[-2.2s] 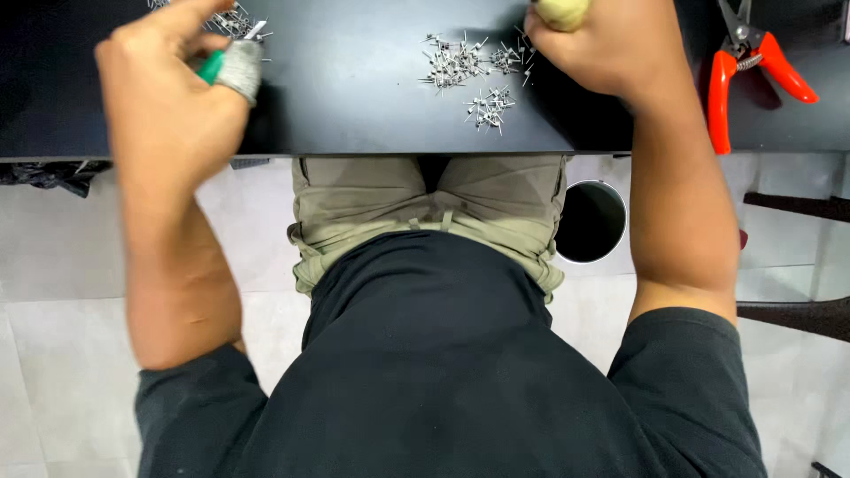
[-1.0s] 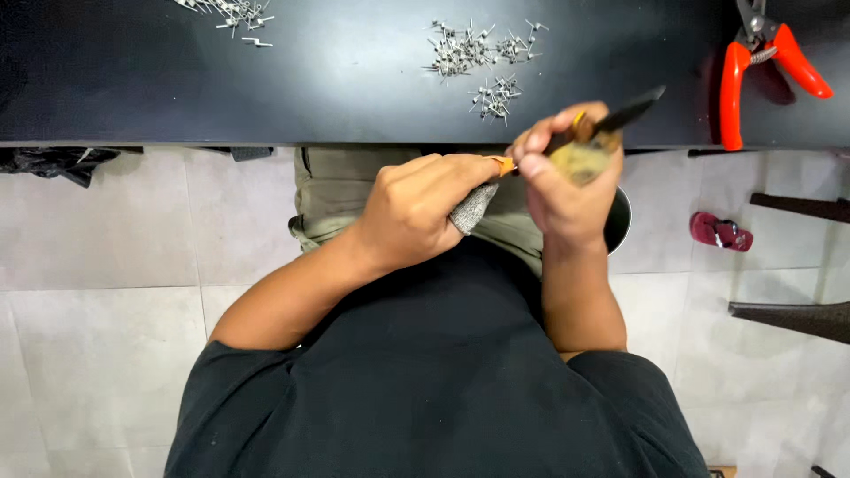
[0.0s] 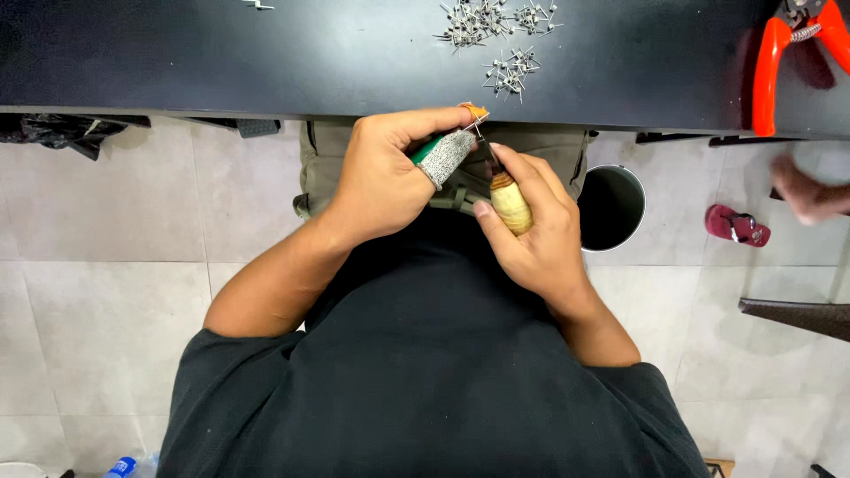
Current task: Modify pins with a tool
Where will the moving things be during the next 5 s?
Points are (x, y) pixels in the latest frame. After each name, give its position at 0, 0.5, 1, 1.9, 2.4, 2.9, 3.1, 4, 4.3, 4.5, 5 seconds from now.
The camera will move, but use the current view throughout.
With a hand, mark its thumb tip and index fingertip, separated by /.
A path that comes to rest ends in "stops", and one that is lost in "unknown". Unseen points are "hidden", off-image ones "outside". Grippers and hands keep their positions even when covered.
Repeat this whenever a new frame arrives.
knife with pale yellow wrapped handle: (507, 197) (506, 197) (503, 202) (499, 201) (495, 201) (499, 205) (498, 210) (602, 82) (644, 31) outside (585, 155)
green-handled tool with thin metal tip: (426, 150) hidden hidden (414, 136) (422, 146) (425, 146) (423, 149) (218, 26) (310, 67) (404, 138) (468, 181)
left hand: (467, 141)/(481, 115) (443, 127)/(468, 104) (431, 135)/(459, 116) (448, 135)/(468, 114) (447, 150)/(471, 126) (444, 150)/(475, 139) (445, 151)/(474, 142) (251, 1)/outside (344, 52)/(344, 18) (444, 129)/(451, 108) (489, 175)/(514, 162)
right hand: (478, 200)/(493, 146) (480, 197)/(490, 145) (476, 201)/(484, 151) (475, 206)/(484, 151) (471, 205)/(482, 154) (474, 210)/(489, 159) (473, 217)/(486, 162) unknown

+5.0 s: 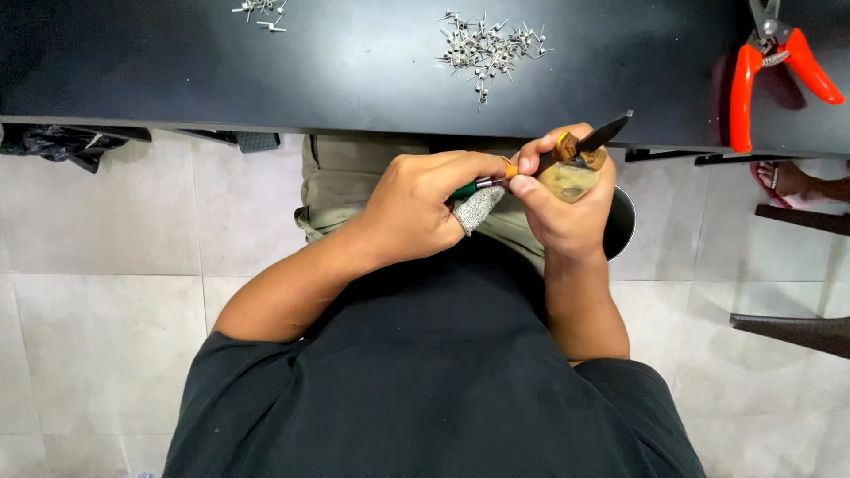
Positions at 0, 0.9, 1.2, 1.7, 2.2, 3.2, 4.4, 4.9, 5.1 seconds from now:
knife with pale yellow wrapped handle: (575, 167) (500, 203) (501, 206) (494, 204) (498, 209) (572, 193) (574, 173) (562, 180) (533, 179)
green-handled tool with thin metal tip: (466, 190) (425, 161) (428, 159) (422, 158) (416, 158) (409, 149) hidden hidden hidden
small metal pin: hidden (475, 138) (473, 136) (466, 134) (472, 139) (457, 136) hidden hidden hidden
left hand: (485, 184)/(509, 172) (465, 156)/(476, 135) (457, 142)/(469, 133) (439, 143)/(460, 130) (455, 149)/(472, 135) (426, 148)/(451, 129) (474, 176)/(510, 167) (475, 175)/(513, 162) (473, 156)/(491, 142)
right hand: (507, 179)/(542, 145) (474, 205)/(488, 155) (475, 206)/(487, 158) (471, 205)/(480, 158) (475, 207)/(485, 159) (525, 197)/(545, 148) (515, 171)/(547, 145) (510, 172)/(542, 151) (495, 186)/(540, 120)

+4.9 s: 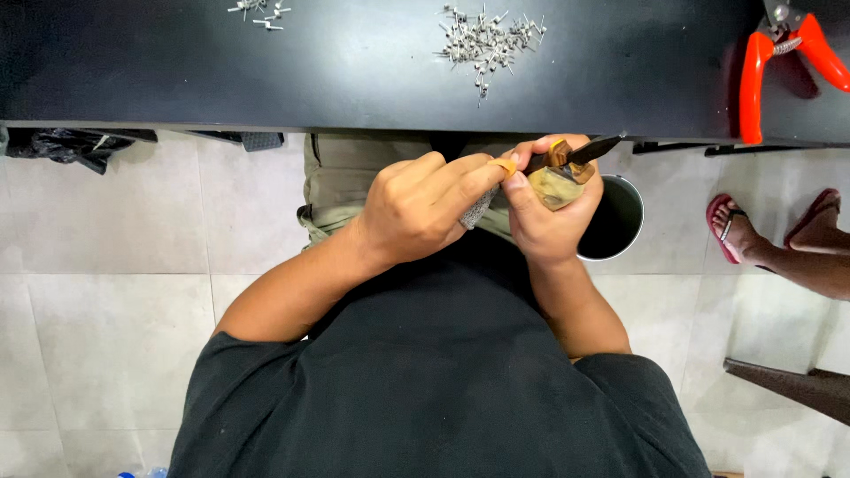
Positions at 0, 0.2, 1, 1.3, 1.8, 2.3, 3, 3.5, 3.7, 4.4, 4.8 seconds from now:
knife with pale yellow wrapped handle: (560, 177) (530, 176) (503, 203) (501, 202) (503, 199) (503, 206) (586, 160) (492, 79) (537, 56) (570, 160) (552, 173)
green-handled tool with thin metal tip: hidden hidden hidden (415, 155) (421, 150) (426, 146) (380, 127) (249, 66) (292, 88) (456, 187) (442, 188)
left hand: (470, 173)/(508, 160) (469, 154)/(486, 140) (459, 142)/(471, 127) (455, 143)/(471, 127) (443, 143)/(468, 129) (455, 148)/(475, 126) (396, 120)/(424, 102) (272, 54)/outside (326, 68)/(328, 24) (475, 182)/(497, 168) (475, 180)/(495, 159)
right hand: (508, 169)/(540, 148) (492, 184)/(536, 116) (475, 203)/(489, 154) (478, 199)/(489, 152) (482, 199)/(494, 154) (480, 214)/(490, 162) (530, 163)/(578, 104) (496, 95)/(496, 73) (510, 61)/(519, 37) (505, 168)/(533, 140) (492, 174)/(531, 135)

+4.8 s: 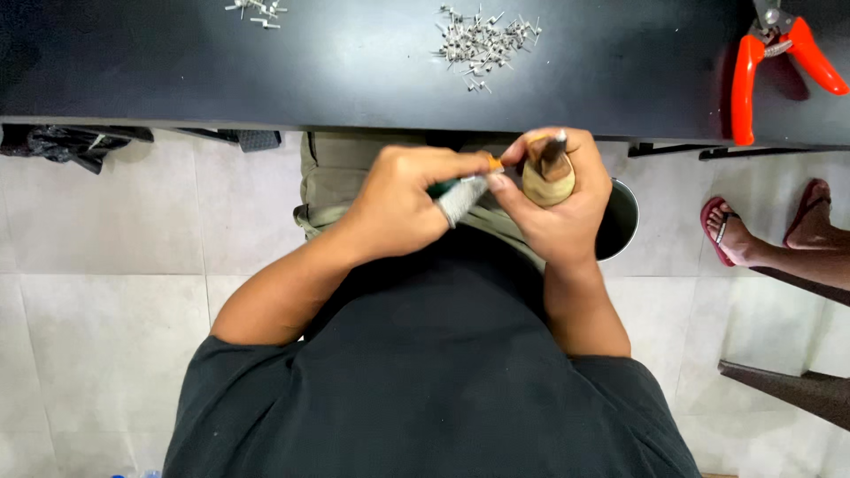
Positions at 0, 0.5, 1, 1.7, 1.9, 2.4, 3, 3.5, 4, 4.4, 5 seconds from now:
knife with pale yellow wrapped handle: (549, 174) (503, 203) (501, 203) (493, 199) (495, 201) (497, 203) (494, 203) (508, 200) (503, 199) (507, 201) (497, 215)
green-handled tool with thin metal tip: (440, 189) (417, 160) (413, 158) (406, 155) (408, 156) (413, 157) (419, 158) hidden hidden hidden (429, 194)
left hand: (472, 181)/(492, 160) (459, 152)/(467, 131) (451, 137)/(466, 123) (452, 144)/(468, 126) (446, 139)/(460, 125) (457, 145)/(472, 135) (447, 154)/(464, 134) (444, 144)/(462, 135) (436, 152)/(464, 152) (438, 151)/(460, 151) (446, 153)/(454, 155)
right hand: (488, 175)/(527, 137) (472, 205)/(488, 154) (476, 203)/(487, 154) (469, 194)/(478, 148) (471, 197)/(480, 150) (474, 203)/(484, 156) (472, 208)/(480, 157) (480, 206)/(490, 151) (475, 209)/(482, 155) (480, 207)/(485, 152) (475, 213)/(477, 168)

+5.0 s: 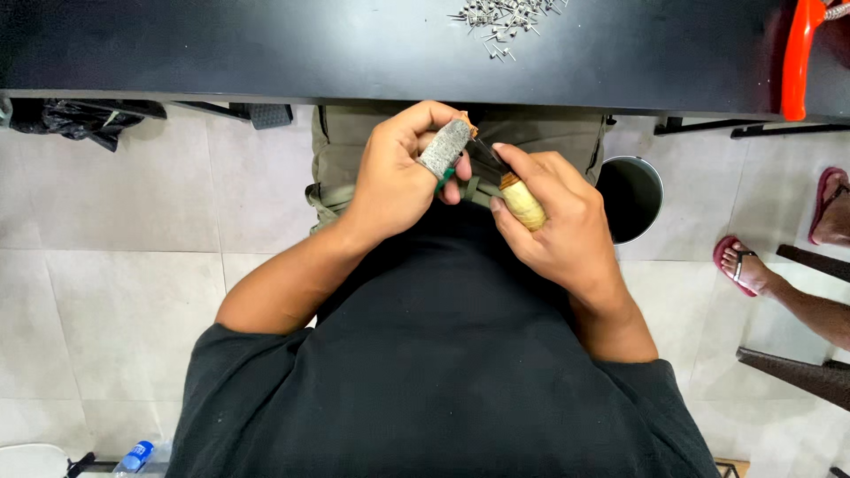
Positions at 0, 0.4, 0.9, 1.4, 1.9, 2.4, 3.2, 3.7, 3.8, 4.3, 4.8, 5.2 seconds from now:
knife with pale yellow wrapped handle: (518, 198) (511, 197) (546, 230) (531, 238) (670, 132) outside (618, 138) (548, 154) (535, 170) (530, 175) (531, 178) (525, 184)
green-handled tool with thin metal tip: (446, 175) hidden hidden hidden hidden outside (369, 76) (446, 125) (443, 128) (445, 133) (438, 133) (432, 133)
small metal pin: hidden hidden hidden hidden hidden hidden (546, 137) (497, 95) (495, 98) (498, 105) (500, 101) (494, 109)
left hand: (465, 131)/(474, 133) (455, 141)/(456, 130) (436, 247)/(432, 246) (438, 245)/(436, 246) (392, 155)/(403, 152) outside (493, 140)/(540, 134) (482, 114)/(499, 91) (482, 118)/(495, 93) (492, 125)/(503, 103) (471, 113)/(498, 93) (479, 118)/(496, 103)
right hand: (494, 196)/(498, 148) (506, 186)/(497, 145) (510, 213)/(490, 215) (504, 227)/(484, 224) (614, 104)/(656, 63) outside (547, 142)/(585, 112) (517, 165)/(555, 90) (504, 176)/(526, 110) (499, 179)/(513, 125) (506, 175)/(516, 125) (499, 179)/(511, 130)

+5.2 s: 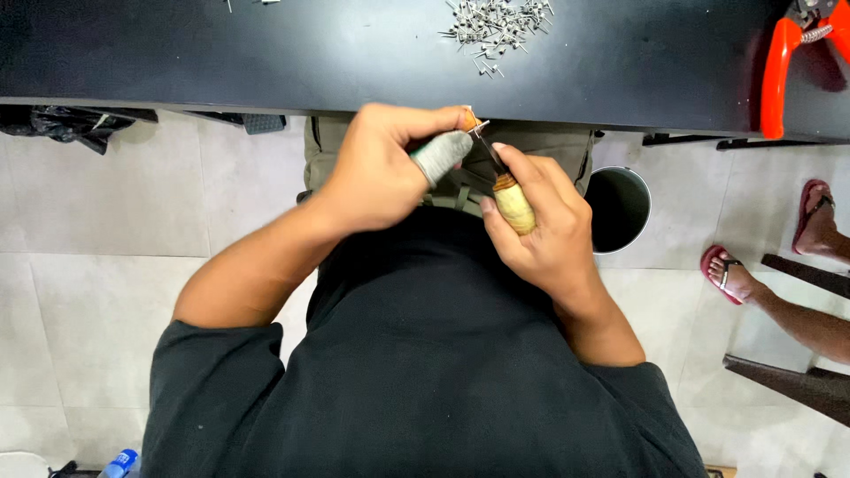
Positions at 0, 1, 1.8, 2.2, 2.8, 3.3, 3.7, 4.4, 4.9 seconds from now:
knife with pale yellow wrapped handle: (510, 200) (506, 199) (512, 201) (507, 204) (547, 225) (531, 245) (528, 246) (619, 212) outside
green-handled tool with thin metal tip: (418, 150) (433, 152) (428, 169) hidden hidden hidden hidden hidden (225, 0)
small metal pin: (479, 127) (482, 130) (463, 138) hidden hidden hidden hidden hidden hidden
left hand: (464, 135)/(481, 122) (465, 142)/(480, 122) (457, 154)/(458, 123) (457, 150)/(463, 135) (442, 238)/(447, 224) (445, 247)/(435, 251) (440, 247)/(430, 252) (420, 205)/(410, 195) (232, 0)/outside
right hand: (485, 195)/(496, 147) (483, 203)/(492, 151) (488, 206)/(492, 154) (492, 202)/(490, 155) (515, 214)/(507, 203) (502, 233)/(484, 230) (506, 235)/(498, 229) (579, 172)/(599, 146) outside

